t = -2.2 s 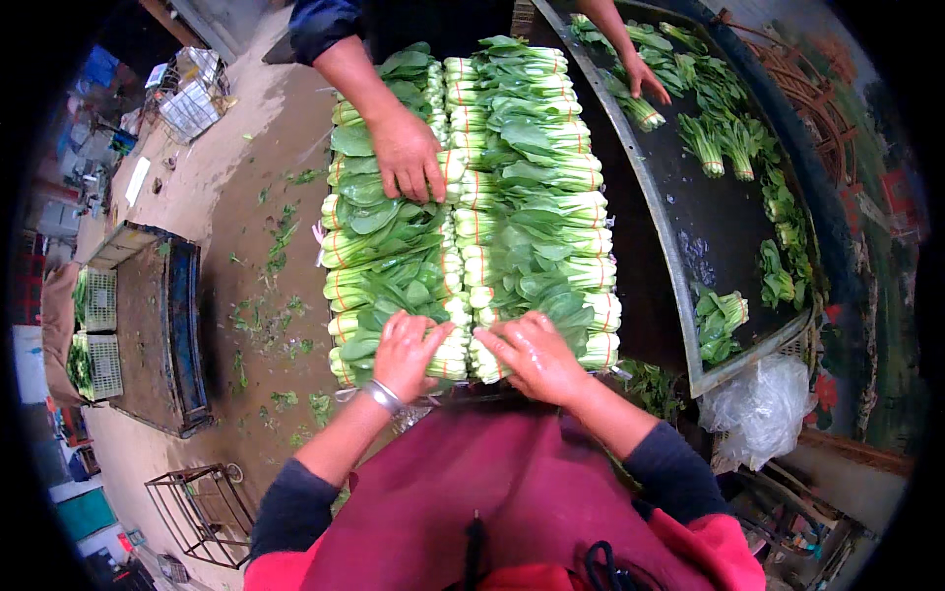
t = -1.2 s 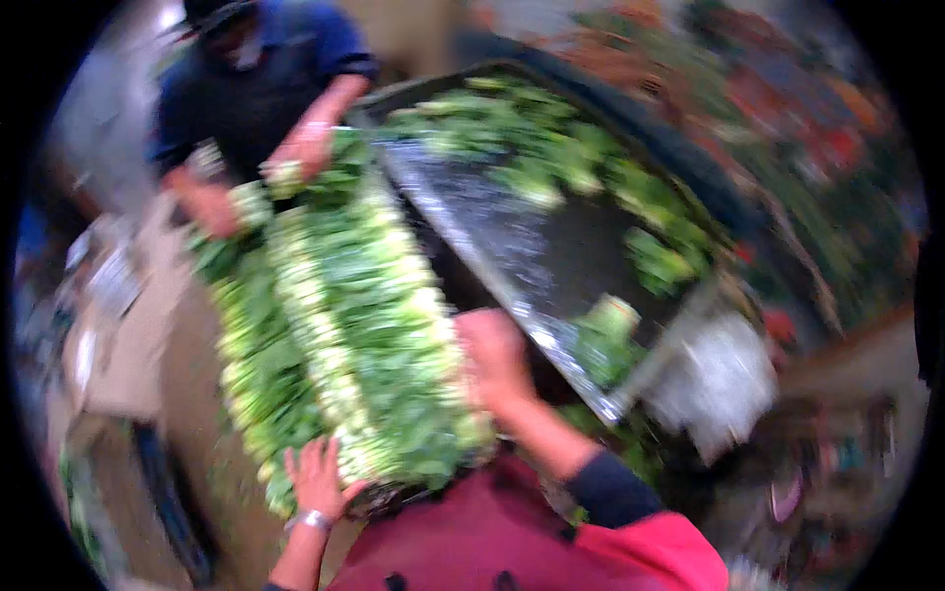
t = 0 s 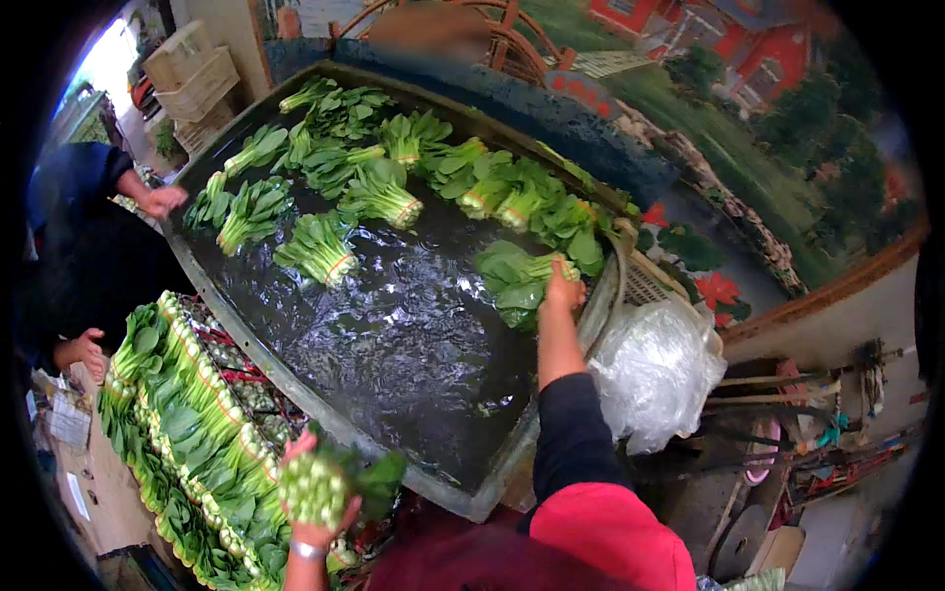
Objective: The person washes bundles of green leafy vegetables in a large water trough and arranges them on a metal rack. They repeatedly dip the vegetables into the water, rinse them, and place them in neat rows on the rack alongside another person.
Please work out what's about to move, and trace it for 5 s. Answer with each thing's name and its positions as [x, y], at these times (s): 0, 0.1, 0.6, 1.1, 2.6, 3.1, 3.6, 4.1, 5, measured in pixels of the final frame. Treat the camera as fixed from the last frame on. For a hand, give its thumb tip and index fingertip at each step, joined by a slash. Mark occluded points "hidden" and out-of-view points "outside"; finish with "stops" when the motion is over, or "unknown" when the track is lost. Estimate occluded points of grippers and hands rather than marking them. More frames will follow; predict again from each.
banded bok choy bundle: [334, 485] [327, 503] [195, 585] [202, 589] hidden hidden hidden hidden outside
banded bok choy bundle: [526, 278] [547, 275] [470, 282] [245, 549] hidden hidden hidden hidden [239, 560]
banded bok choy bundle: [317, 248] [317, 248] [317, 248] [317, 248] [317, 248] [317, 248] [303, 311] [345, 354] [190, 553]
banded bok choy bundle: hidden hidden hidden hidden [507, 206] [512, 196] [478, 219] [403, 301] [195, 529]
left hand: [357, 499]/[326, 458] [353, 531]/[309, 480] [240, 590]/[172, 561] [232, 581]/[204, 550] [229, 573]/[209, 557] [289, 379]/[291, 338] [335, 331]/[336, 326] [369, 357]/[332, 340] [213, 545]/[190, 516]
right hand: [534, 258]/[554, 266] [552, 256]/[554, 268] [464, 302]/[475, 258] [254, 546]/[225, 540] [407, 338]/[409, 319] [492, 213]/[508, 230] [490, 280]/[482, 241] [425, 330]/[411, 278] [240, 520]/[198, 499]

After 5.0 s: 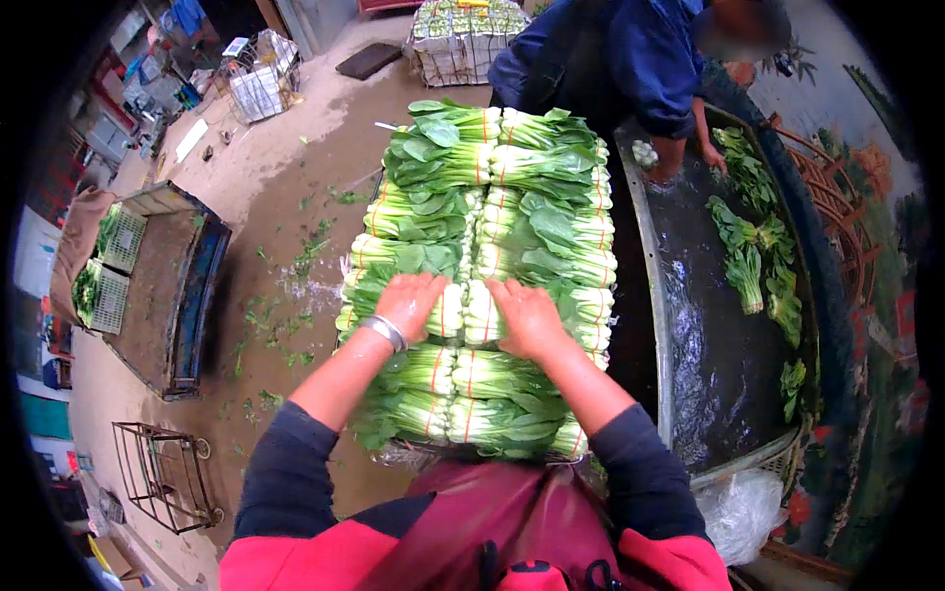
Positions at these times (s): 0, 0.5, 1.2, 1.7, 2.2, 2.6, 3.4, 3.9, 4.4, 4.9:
banded bok choy bundle: [406, 306] [415, 329] hidden hidden hidden hidden hidden [427, 347] hidden hidden
banded bok choy bundle: [517, 313] [511, 339] hidden hidden hidden hidden hidden [525, 355] hidden hidden
banded bok choy bundle: [746, 276] [746, 276] [746, 276] [718, 314] [742, 364] [688, 375] [442, 281] [438, 288] hidden hidden
banded bok choy bundle: [793, 386] [793, 386] [793, 386] [793, 386] [785, 397] [750, 351] [553, 278] [545, 300] hidden hidden
banded bok choy bundle: [732, 225] [732, 225] [732, 225] [732, 225] [732, 225] [732, 225] [732, 225] [732, 225] [732, 225] [749, 266]
left hand: [422, 322]/[447, 282] [447, 348]/[450, 319] [515, 328]/[531, 288] [693, 352]/[724, 307] [734, 396]/[736, 352] [683, 380]/[655, 332] [492, 311]/[493, 268] [473, 310]/[475, 282] [532, 284]/[565, 248] [697, 393]/[705, 363]
right hand: [505, 340]/[490, 285] [467, 353]/[486, 324] [720, 308]/[753, 291] [715, 314]/[701, 320] [782, 381]/[790, 371] [743, 367]/[759, 326] [526, 317]/[526, 262] [483, 322]/[503, 283] [643, 318]/[649, 297] [749, 273]/[764, 269]

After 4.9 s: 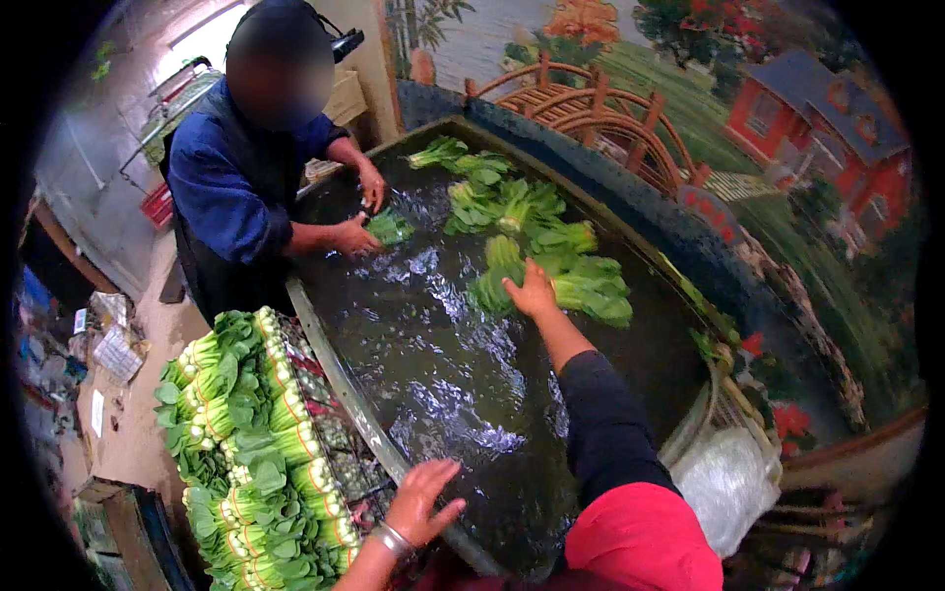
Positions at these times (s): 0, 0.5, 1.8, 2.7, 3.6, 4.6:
banded bok choy bundle: [499, 275] [463, 323] [255, 455] [235, 505] hidden hidden
banded bok choy bundle: [588, 287] [588, 287] [243, 482] [225, 488] hidden hidden
left hand: [457, 502]/[449, 465] [469, 319]/[424, 303] [232, 515]/[173, 442] [238, 507]/[219, 479] [226, 491]/[211, 466] [477, 498]/[481, 468]
right hand: [501, 285]/[523, 259] [483, 338]/[493, 290] [278, 489]/[266, 419] [237, 500]/[235, 471] [267, 475]/[266, 455] [581, 305]/[570, 257]

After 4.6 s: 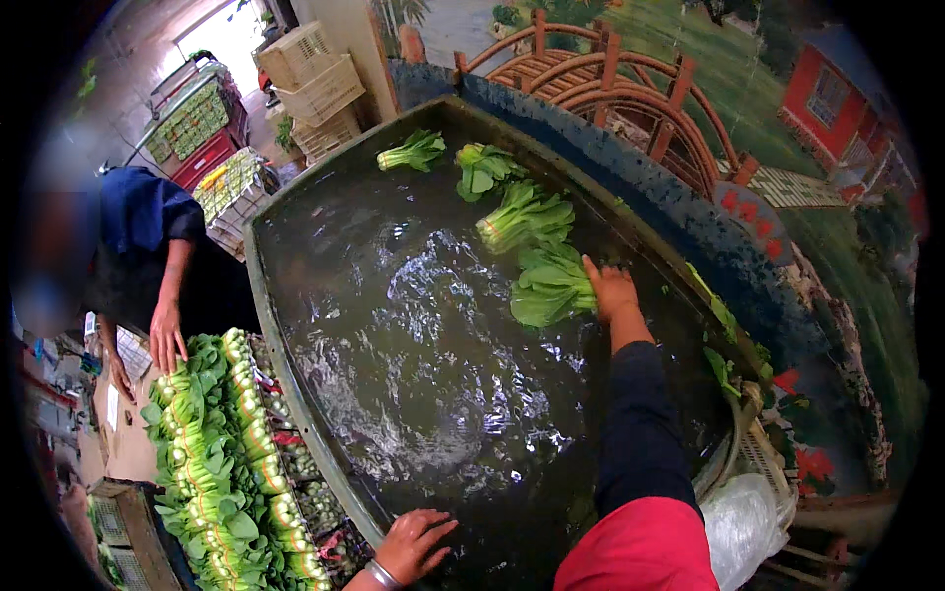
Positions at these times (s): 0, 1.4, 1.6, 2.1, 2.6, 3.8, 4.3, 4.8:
banded bok choy bundle: [557, 285] outside outside outside outside hidden hidden hidden
banded bok choy bundle: [524, 220] [524, 220] [524, 220] [524, 220] [524, 220] [518, 237] [537, 292] [292, 516]
left hand: [449, 550]/[455, 521] outside outside outside outside/[310, 590] outside outside/[318, 590] [325, 562]/[247, 452]
right hand: [598, 321]/[587, 261] outside outside outside outside [535, 246]/[517, 237] [510, 301]/[515, 292] [314, 543]/[274, 458]

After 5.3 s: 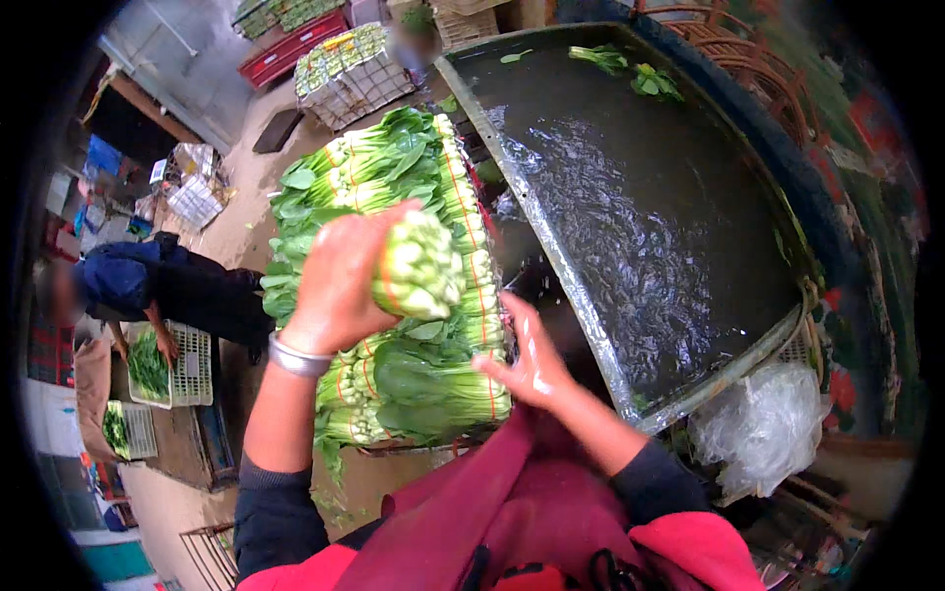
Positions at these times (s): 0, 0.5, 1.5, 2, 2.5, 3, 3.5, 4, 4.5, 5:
banded bok choy bundle: [387, 266] [436, 338] hidden hidden hidden hidden hidden hidden hidden hidden
left hand: [410, 305]/[413, 207] [463, 358]/[477, 300] [485, 345]/[467, 283] [550, 483]/[536, 451] [525, 505]/[506, 478] [500, 535]/[490, 508] [485, 539]/[470, 515] [550, 492]/[529, 467] [588, 456]/[570, 432] [602, 432]/[580, 401]
right hand: [474, 358]/[507, 291] [452, 397]/[496, 355] [551, 381]/[557, 362] [636, 408]/[636, 391] [624, 415]/[631, 396] [618, 420]/[625, 389] [612, 417]/[621, 385] [624, 427]/[617, 397] [678, 371]/[679, 363] [674, 373]/[675, 366]

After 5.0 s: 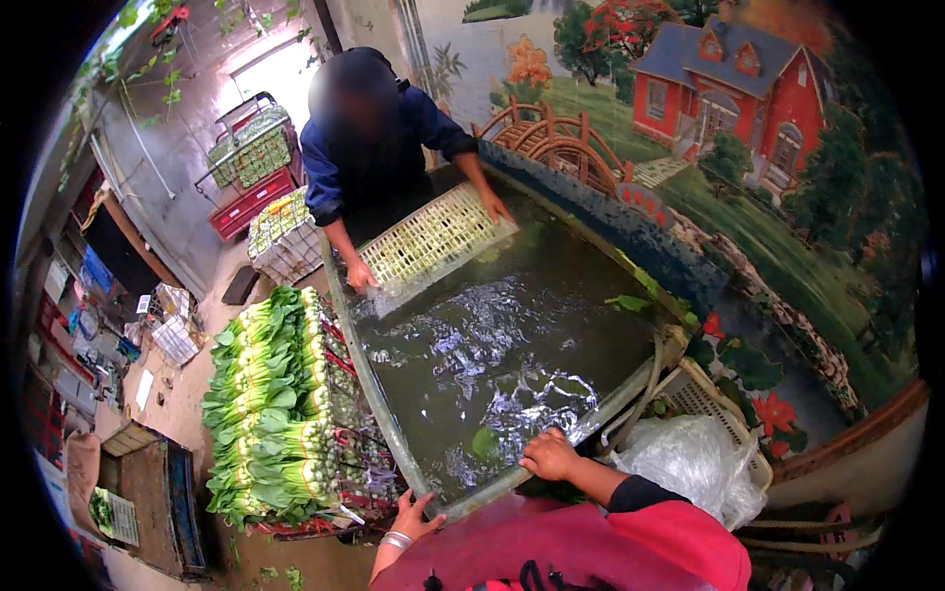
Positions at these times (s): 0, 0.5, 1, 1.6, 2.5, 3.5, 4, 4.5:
banded bok choy bundle: hidden hidden hidden hidden hidden [435, 360] [248, 368] [300, 393]
left hand: [445, 519]/[428, 493] [447, 514]/[428, 486] [446, 511]/[431, 486] [445, 511]/[432, 487] [431, 513]/[415, 488] [427, 418]/[400, 349] [260, 388]/[258, 319] [321, 416]/[326, 376]
right hand: [520, 463]/[528, 457] [523, 463]/[531, 458] [525, 462]/[534, 458] [524, 462]/[530, 457] [504, 439]/[509, 435] [460, 368]/[415, 350] [309, 398]/[298, 347] [306, 485]/[328, 437]

